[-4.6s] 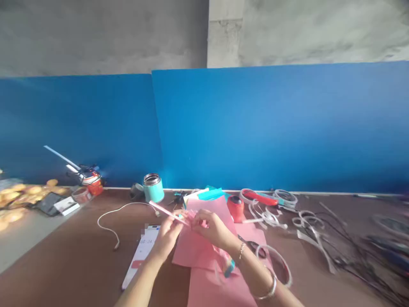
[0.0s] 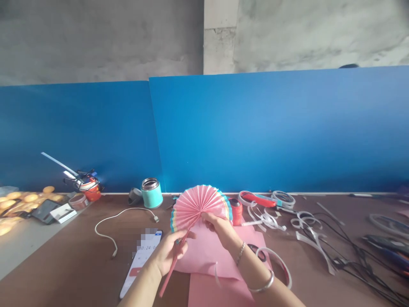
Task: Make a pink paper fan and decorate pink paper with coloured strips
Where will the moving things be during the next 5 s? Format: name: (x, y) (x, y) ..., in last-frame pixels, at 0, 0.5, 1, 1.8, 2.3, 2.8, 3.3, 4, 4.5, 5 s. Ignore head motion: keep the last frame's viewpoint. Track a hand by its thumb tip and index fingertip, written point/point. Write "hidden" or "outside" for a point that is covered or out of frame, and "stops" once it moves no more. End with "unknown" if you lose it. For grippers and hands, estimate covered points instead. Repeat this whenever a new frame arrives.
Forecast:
pink pleated paper fan: (200, 210) (205, 220) (207, 228) (205, 236) (205, 232) (203, 229) (195, 213) (204, 216) stops
black-handled scissors: (256, 251) (256, 251) (256, 251) (246, 249) (247, 247) (232, 247) (217, 247) (218, 244) stops
left hand: (189, 230)/(192, 233) (198, 242)/(200, 234) (197, 242)/(204, 241) (189, 230)/(192, 228) (190, 251)/(197, 249) (190, 246)/(197, 246) (189, 229)/(190, 227) (194, 235)/(196, 235) stops
right hand: (203, 213)/(205, 222) (205, 231)/(207, 234) (205, 240)/(208, 248) (251, 250)/(248, 256) (253, 249)/(247, 243) unknown

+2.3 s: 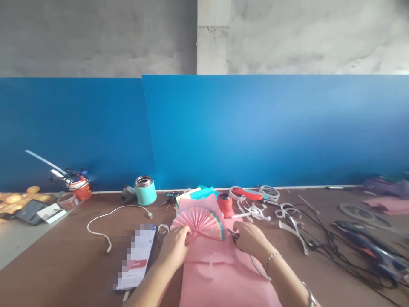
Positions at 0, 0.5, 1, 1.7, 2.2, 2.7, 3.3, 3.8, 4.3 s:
pink pleated paper fan: (197, 225) (195, 223) (188, 207) (196, 210) (197, 211) (198, 211) (198, 212) (183, 202) (194, 207)
black-handled scissors: (235, 235) (223, 236) (208, 236) (209, 233) (207, 232) (208, 232) (208, 233) (226, 232) (230, 235)
left hand: (183, 243)/(190, 241) (183, 239)/(190, 238) (182, 222)/(183, 221) (187, 228)/(189, 227) (189, 228)/(191, 227) (189, 230)/(191, 229) (189, 230)/(190, 229) (174, 220)/(180, 216) (183, 221)/(191, 220)

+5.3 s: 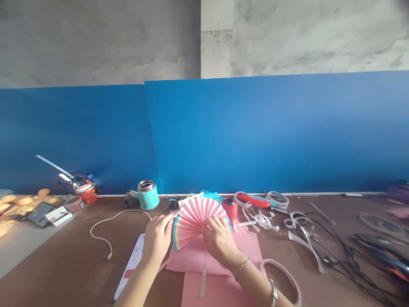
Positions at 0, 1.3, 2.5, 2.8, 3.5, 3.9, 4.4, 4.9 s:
left hand: (168, 219)/(172, 212) (179, 229)/(174, 218) (194, 235)/(194, 241) (197, 241)/(196, 245) (179, 243)/(187, 240) (184, 242)/(188, 244) (186, 240)/(192, 244) (191, 241)/(194, 243)
right hand: (209, 231)/(206, 235) (206, 241)/(205, 229) (208, 246)/(206, 250) (211, 244)/(206, 252) (213, 250)/(213, 247) (214, 244)/(213, 243) (211, 251)/(210, 247) (213, 242)/(210, 246)

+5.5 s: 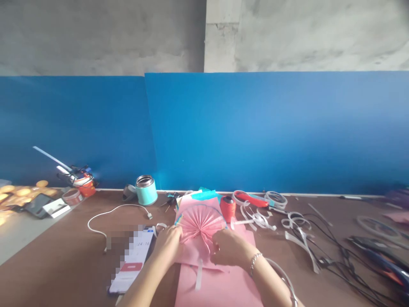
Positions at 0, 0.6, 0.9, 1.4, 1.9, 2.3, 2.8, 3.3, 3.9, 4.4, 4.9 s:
pink pleated paper fan: (200, 226) (200, 223) (197, 214) (197, 220) (197, 223) (197, 223) (196, 223) (194, 224) (185, 209) (197, 212) (199, 214)
left hand: (177, 243)/(181, 242) (183, 239)/(190, 237) (186, 228)/(189, 231) (187, 233)/(193, 233) (191, 235)/(196, 237) (185, 236)/(192, 235) (189, 239)/(193, 239) (194, 235)/(192, 242) (181, 219)/(183, 223) (188, 224)/(191, 227) (190, 225)/(192, 229)
right hand: (218, 253)/(217, 252) (213, 238)/(209, 240) (205, 229)/(203, 233) (204, 233)/(203, 237) (204, 236)/(201, 241) (210, 239)/(200, 238) (208, 240)/(200, 236) (206, 248)/(200, 253) (223, 216)/(217, 212) (217, 206)/(215, 204) (221, 207)/(226, 212)

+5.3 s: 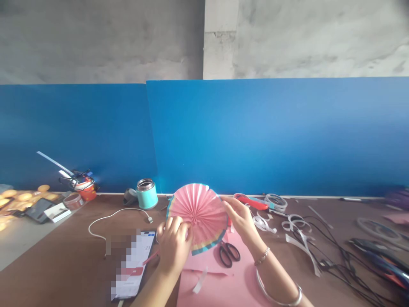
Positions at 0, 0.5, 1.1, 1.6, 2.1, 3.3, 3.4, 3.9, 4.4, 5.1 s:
pink pleated paper fan: (196, 217) (187, 222) (190, 223) (190, 223) (190, 224) (192, 225) (191, 224) (171, 228) stops
pink paper sheet: (206, 258) (206, 258) (206, 258) (206, 258) (206, 258) (206, 258) (206, 258) (214, 225) (221, 224) (198, 261)
left hand: (188, 226)/(190, 231) (183, 227)/(182, 233) (185, 233)/(185, 238) (180, 234)/(183, 232) (174, 244)/(180, 243) (189, 236)/(192, 238) (187, 239)/(191, 237) (201, 249)/(207, 244) (182, 211)/(192, 217) (179, 281)/(194, 258)
right hand: (225, 203)/(222, 205) (236, 212)/(231, 199) (200, 245)/(199, 245) (205, 241)/(202, 246) (205, 243)/(202, 241) (203, 240)/(201, 242) (205, 239)/(202, 244) (217, 275)/(211, 270) (250, 219)/(251, 223) (228, 283)/(221, 287)

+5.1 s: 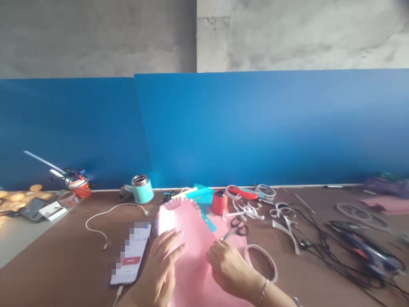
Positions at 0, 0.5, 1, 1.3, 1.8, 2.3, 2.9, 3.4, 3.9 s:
black-handled scissors: (235, 228) (235, 228) (235, 228) (235, 228) (235, 228) (235, 230) (259, 229) stops
pink paper sheet: (187, 247) (194, 231) (198, 216) (198, 214) (193, 232) (199, 227) (201, 223) stops
left hand: (174, 267)/(186, 246) (176, 263)/(190, 256) (198, 258)/(210, 243) (176, 238)/(179, 226) (184, 275)/(190, 269) (183, 262)/(192, 264) (183, 258)/(192, 261) (184, 251)/(185, 258) (184, 250)/(183, 257)
right hand: (219, 265)/(213, 269) (226, 262)/(222, 265) (224, 241)/(222, 246) (224, 237)/(221, 243) (221, 265)/(216, 267) (245, 232)/(239, 232) (229, 248)/(225, 254) (230, 241)/(234, 251) (230, 241)/(236, 249)

